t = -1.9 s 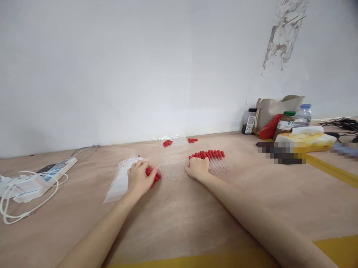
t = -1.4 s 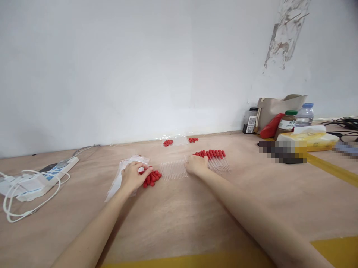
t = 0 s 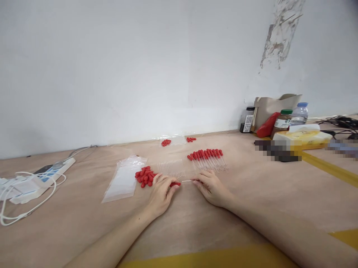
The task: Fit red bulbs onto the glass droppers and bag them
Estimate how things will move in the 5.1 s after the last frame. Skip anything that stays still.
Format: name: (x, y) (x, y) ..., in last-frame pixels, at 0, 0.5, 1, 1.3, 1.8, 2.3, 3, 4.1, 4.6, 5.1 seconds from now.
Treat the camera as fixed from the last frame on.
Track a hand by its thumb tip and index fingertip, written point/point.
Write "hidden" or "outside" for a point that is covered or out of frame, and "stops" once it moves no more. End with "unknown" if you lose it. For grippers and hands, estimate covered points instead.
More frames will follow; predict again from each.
red rubber bulb: (176, 184) (178, 191) (179, 194) (180, 196) (185, 171) (188, 157) (185, 158) stops
glass dropper tube: (189, 181) (187, 186) (187, 191) (188, 194) (194, 177) hidden hidden hidden hidden hidden
left hand: (176, 185)/(178, 185) (180, 189)/(183, 190) (182, 193)/(182, 193) (182, 196)/(183, 196) (177, 189)/(177, 177) (177, 190)/(178, 190) (177, 190)/(178, 191) (160, 173)/(158, 174) unknown
right hand: (196, 182)/(191, 182) (194, 185)/(187, 185) (194, 189)/(191, 192) (192, 192)/(190, 195) (198, 178)/(201, 185) (189, 161)/(192, 165) (187, 161)/(194, 165) (184, 160)/(186, 164) (206, 167)/(207, 169) (204, 171)/(205, 172)

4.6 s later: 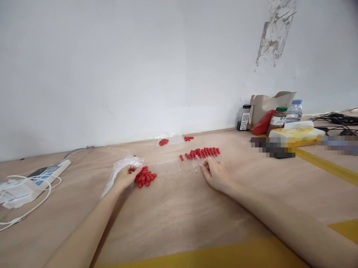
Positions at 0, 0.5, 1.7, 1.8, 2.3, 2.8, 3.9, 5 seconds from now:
red rubber bulb: hidden (136, 170) (176, 186) (176, 188) (178, 191) (178, 182) (184, 158) (184, 158)
glass dropper tube: (200, 163) (199, 168) (185, 184) (185, 185) (186, 188) (188, 185) hidden hidden
right hand: (203, 166)/(204, 168) (201, 170)/(202, 171) (192, 183)/(186, 183) (191, 183)/(185, 184) (189, 188)/(187, 191) (193, 184)/(196, 188) (184, 160)/(190, 164) (180, 161)/(184, 162)

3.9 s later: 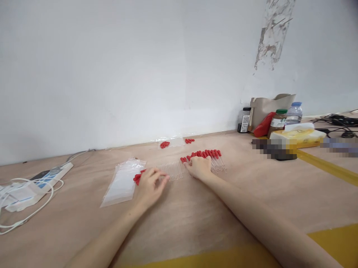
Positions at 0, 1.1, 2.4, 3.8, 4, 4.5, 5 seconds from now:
red rubber bulb: hidden (140, 158) (180, 185) (191, 160) (187, 156) (187, 159) hidden
glass dropper tube: hidden hidden (190, 183) (196, 167) (192, 162) hidden hidden
left hand: (165, 176)/(165, 177) (151, 159)/(148, 159) (182, 186)/(184, 187) (181, 191)/(184, 185) (181, 192)/(184, 191) (181, 192)/(183, 195) (182, 192)/(183, 195)
right hand: (185, 162)/(191, 166) (181, 163)/(185, 165) (197, 184)/(191, 185) (198, 167)/(200, 174) (191, 162)/(193, 166) (187, 163)/(192, 165) (180, 168)/(181, 167)

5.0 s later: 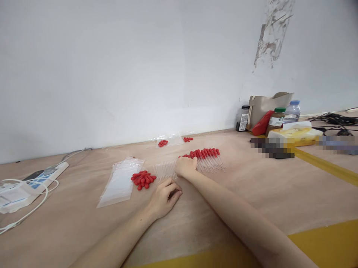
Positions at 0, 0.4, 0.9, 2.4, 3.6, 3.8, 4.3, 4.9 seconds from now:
red rubber bulb: hidden hidden hidden (179, 187) (180, 188) (183, 177) (191, 154) (192, 155)
glass dropper tube: hidden hidden (199, 165) (188, 186) (186, 189) (193, 181) (196, 159) hidden
left hand: (181, 191)/(182, 194) (149, 169)/(147, 170) (149, 169)/(146, 170) (182, 188)/(184, 189) (181, 190)/(183, 190) (180, 189)/(180, 178) (179, 190)/(182, 188) (179, 190)/(181, 192)
right hand: (179, 167)/(180, 166) (184, 162)/(186, 163) (203, 170)/(197, 163) (195, 185)/(187, 185) (191, 190)/(190, 192) (197, 182)/(197, 185) (194, 158)/(196, 163) (191, 162)/(196, 163)

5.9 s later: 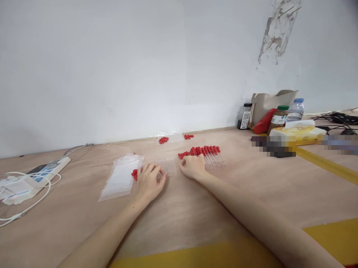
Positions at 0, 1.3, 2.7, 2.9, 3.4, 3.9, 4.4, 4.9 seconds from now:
red rubber bulb: hidden hidden (176, 179) (175, 177) (175, 183) (175, 188) (176, 184) (192, 152)
glass dropper tube: hidden (195, 158) (186, 175) (186, 175) (184, 181) (185, 186) (182, 184) hidden
right hand: (182, 163)/(184, 166) (199, 163)/(201, 168) (196, 176)/(190, 177) (194, 177)/(189, 177) (192, 181)/(188, 183) (191, 184)/(189, 186) (186, 185)/(188, 188) (193, 156)/(196, 161)

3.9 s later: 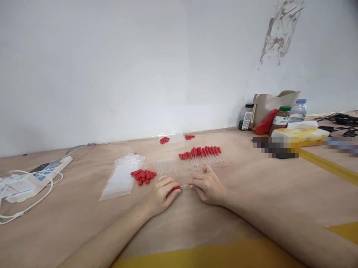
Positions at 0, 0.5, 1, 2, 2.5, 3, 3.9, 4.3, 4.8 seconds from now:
red rubber bulb: (176, 188) (176, 184) (193, 153) hidden hidden hidden hidden hidden hidden
red rubber bulb: hidden hidden hidden hidden (133, 174) (134, 173) (176, 179) (175, 178) (176, 185)
glass dropper tube: hidden hidden hidden hidden hidden (190, 161) (185, 177) (184, 177) (184, 183)
left hand: (180, 189)/(182, 189) (178, 186)/(181, 184) (176, 186)/(180, 180) (149, 166)/(148, 169) (134, 170)/(133, 174) (134, 170)/(132, 174) (175, 180)/(179, 180) (175, 180)/(178, 180) (177, 185)/(179, 187)
right hand: (192, 184)/(190, 186) (187, 185)/(189, 188) (194, 156)/(197, 162) (177, 166)/(178, 161) (173, 168)/(174, 161) (196, 164)/(192, 164) (193, 178)/(189, 178) (193, 179)/(187, 179) (195, 180)/(186, 182)

